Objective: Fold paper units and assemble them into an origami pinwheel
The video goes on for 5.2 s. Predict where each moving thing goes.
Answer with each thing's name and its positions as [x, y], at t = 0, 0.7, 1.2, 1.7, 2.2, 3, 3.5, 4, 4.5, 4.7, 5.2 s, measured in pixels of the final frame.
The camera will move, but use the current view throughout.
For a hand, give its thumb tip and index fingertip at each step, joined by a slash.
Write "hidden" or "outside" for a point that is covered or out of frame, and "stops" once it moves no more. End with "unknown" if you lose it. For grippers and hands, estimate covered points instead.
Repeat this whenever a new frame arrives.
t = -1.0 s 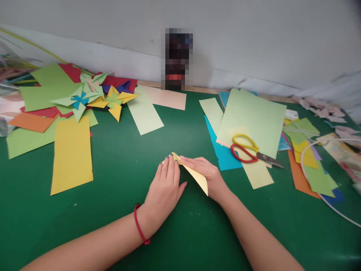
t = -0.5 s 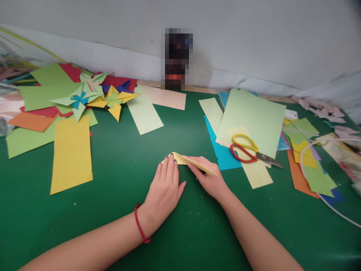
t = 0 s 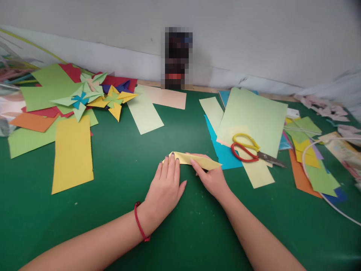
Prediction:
pale yellow folded paper strip: [188, 159] [190, 172] [190, 173] [188, 174] [187, 174] [188, 159] [187, 162] [187, 159] [186, 161] [185, 162] [179, 183]
right hand: [193, 162]/[187, 154] [193, 172]/[182, 162] [193, 172]/[182, 161] [192, 172]/[180, 163] [192, 173]/[179, 163] [195, 162]/[189, 154] [191, 168]/[183, 155] [193, 162]/[185, 153] [190, 167]/[182, 157] [188, 168]/[181, 156] [190, 171]/[175, 163]

